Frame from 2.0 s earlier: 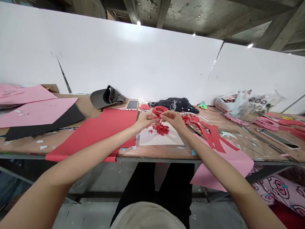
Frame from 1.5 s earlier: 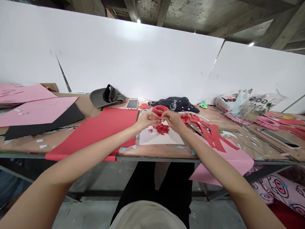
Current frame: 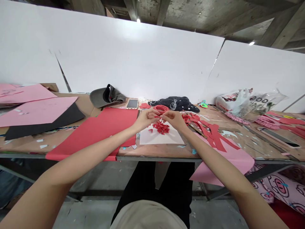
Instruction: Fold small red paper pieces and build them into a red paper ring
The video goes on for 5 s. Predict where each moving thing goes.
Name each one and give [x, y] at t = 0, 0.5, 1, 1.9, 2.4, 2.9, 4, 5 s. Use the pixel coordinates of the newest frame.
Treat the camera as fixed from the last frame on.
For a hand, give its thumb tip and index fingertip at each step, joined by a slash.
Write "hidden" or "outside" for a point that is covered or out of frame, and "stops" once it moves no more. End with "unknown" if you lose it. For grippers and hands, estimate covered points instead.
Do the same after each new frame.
left hand: [162, 119]/[161, 115] [162, 119]/[160, 114] [161, 117]/[160, 118] [161, 120]/[159, 121] [161, 118]/[161, 117] [160, 118]/[161, 116] [159, 118]/[160, 118] [160, 121]/[159, 121]

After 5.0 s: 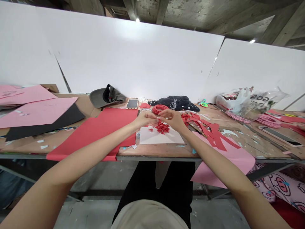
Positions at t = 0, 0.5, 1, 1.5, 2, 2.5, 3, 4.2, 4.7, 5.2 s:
small red paper square: hidden hidden hidden hidden hidden [145, 124] [144, 122] [157, 118] [158, 120] [158, 118]
left hand: [160, 120]/[159, 121] [160, 120]/[159, 121] [158, 117]/[159, 116] [160, 119]/[160, 117] [161, 122]/[161, 113] [147, 124]/[145, 121] [143, 127]/[141, 120] [158, 120]/[158, 119] [160, 121]/[158, 121] [159, 119]/[159, 119]

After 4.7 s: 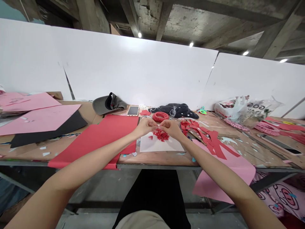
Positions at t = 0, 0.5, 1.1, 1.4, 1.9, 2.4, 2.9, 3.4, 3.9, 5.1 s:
right hand: [158, 128]/[160, 129] [158, 128]/[159, 124] [162, 126]/[157, 127] [160, 124]/[157, 123] [158, 128]/[158, 130] [159, 126]/[157, 123] [160, 126]/[159, 126] [163, 127]/[158, 128] [159, 128]/[159, 129] [160, 123]/[162, 124]

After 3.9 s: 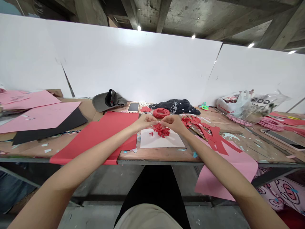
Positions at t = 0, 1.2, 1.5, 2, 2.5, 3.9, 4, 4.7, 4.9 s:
left hand: [160, 123]/[160, 125] [161, 123]/[159, 123] [162, 126]/[160, 127] [161, 127]/[160, 127] [161, 126]/[161, 127] [159, 122]/[160, 118] [159, 122]/[160, 118] [160, 125]/[160, 123] [159, 123]/[159, 122]

